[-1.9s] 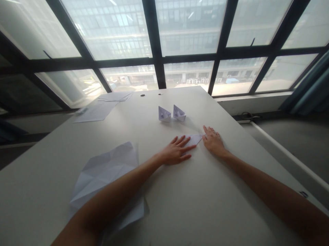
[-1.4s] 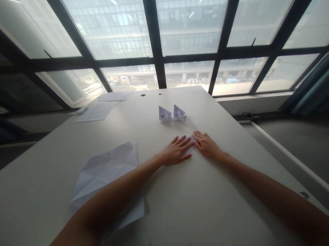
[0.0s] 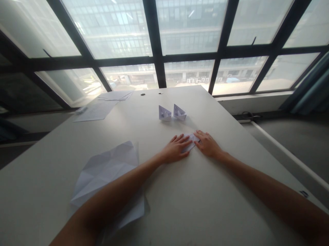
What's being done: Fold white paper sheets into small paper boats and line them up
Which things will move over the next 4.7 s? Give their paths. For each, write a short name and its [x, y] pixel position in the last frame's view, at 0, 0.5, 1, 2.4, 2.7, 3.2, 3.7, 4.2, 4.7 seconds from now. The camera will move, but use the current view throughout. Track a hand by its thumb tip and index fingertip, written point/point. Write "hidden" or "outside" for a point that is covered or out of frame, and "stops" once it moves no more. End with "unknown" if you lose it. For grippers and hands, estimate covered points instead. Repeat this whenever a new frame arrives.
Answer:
left hand: [189, 153]/[193, 141] [188, 147]/[188, 137] [185, 144]/[185, 136] [178, 141]/[185, 134] [176, 145]/[186, 135] [182, 142]/[185, 132] [191, 152]/[189, 136] [191, 154]/[191, 138] unknown
right hand: [195, 141]/[193, 134] [194, 143]/[191, 138] [197, 142]/[192, 138] [195, 144]/[185, 136] [196, 145]/[184, 138] [193, 153]/[183, 142] [192, 148]/[185, 138] [202, 136]/[198, 128] [191, 146]/[187, 136]

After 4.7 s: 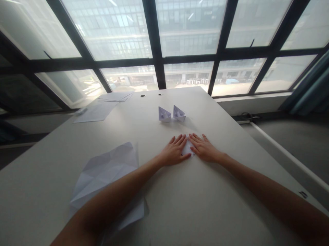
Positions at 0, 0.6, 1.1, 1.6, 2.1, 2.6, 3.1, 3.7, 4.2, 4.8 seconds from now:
right hand: [191, 147]/[187, 137] [198, 141]/[193, 134] [189, 154]/[182, 140] [194, 146]/[186, 138] [195, 144]/[188, 137] [197, 141]/[189, 138] [200, 142]/[191, 142] [191, 150]/[188, 142] [193, 144]/[190, 137] [193, 144]/[190, 138]

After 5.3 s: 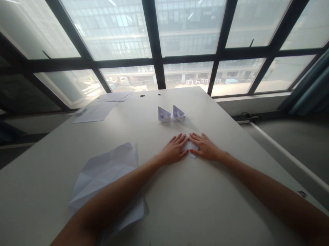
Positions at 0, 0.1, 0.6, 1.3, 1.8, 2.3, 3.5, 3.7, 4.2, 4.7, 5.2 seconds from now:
left hand: [188, 151]/[190, 138] [189, 151]/[190, 138] [189, 151]/[189, 138] [182, 145]/[186, 137] [182, 144]/[189, 139] [183, 150]/[190, 143] [183, 141]/[184, 142] [182, 140]/[183, 137] [180, 141]/[182, 136] [187, 148]/[188, 137] [188, 148]/[186, 137]

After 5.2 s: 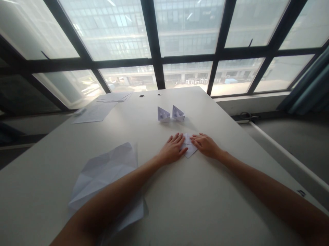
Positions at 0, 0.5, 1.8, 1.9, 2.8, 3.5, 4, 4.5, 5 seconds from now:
small folded white paper: [189, 146] [190, 146] [193, 149] [192, 149] [188, 157] [190, 148] [189, 145] [191, 141] [191, 141]
left hand: [187, 149]/[186, 137] [189, 154]/[190, 143] [188, 149]/[191, 143] [186, 145]/[187, 133] [185, 143]/[184, 147] [185, 141]/[186, 134] [186, 143]/[188, 132] [191, 150]/[194, 142] [188, 144]/[191, 144]
right hand: [192, 141]/[188, 142] [192, 144]/[187, 138] [194, 140]/[193, 139] [194, 140]/[193, 138] [189, 148]/[188, 147] [192, 139]/[193, 140] [195, 140]/[194, 138] [193, 139]/[196, 138] [193, 141]/[194, 141]

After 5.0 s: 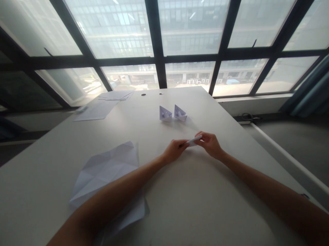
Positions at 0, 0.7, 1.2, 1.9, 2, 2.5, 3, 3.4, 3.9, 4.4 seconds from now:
left hand: [190, 144]/[193, 144] [189, 149]/[194, 141] [188, 147]/[193, 139] [193, 156]/[195, 142] [193, 156]/[196, 143] [192, 152]/[192, 139] [182, 144]/[189, 138] [183, 145]/[190, 141] [183, 145]/[190, 141] [186, 145]/[191, 141]
right hand: [195, 141]/[196, 141] [199, 145]/[189, 143] [193, 144]/[188, 139] [204, 143]/[197, 132] [202, 141]/[196, 132] [196, 143]/[192, 136] [197, 142]/[192, 138] [194, 144]/[189, 142] [203, 141]/[196, 134] [193, 143]/[192, 135]

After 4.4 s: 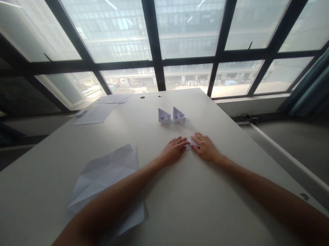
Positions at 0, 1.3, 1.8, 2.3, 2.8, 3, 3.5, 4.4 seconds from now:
left hand: [186, 147]/[190, 143] [188, 151]/[190, 142] [188, 149]/[187, 142] [188, 147]/[187, 143] [185, 143]/[186, 139] [183, 143]/[186, 136] [182, 143]/[186, 136] [185, 145]/[185, 141]
right hand: [193, 145]/[191, 137] [199, 141]/[194, 138] [191, 147]/[192, 142] [192, 147]/[192, 143] [194, 144]/[191, 139] [195, 142]/[192, 134] [194, 142]/[190, 135] [190, 152]/[185, 145]

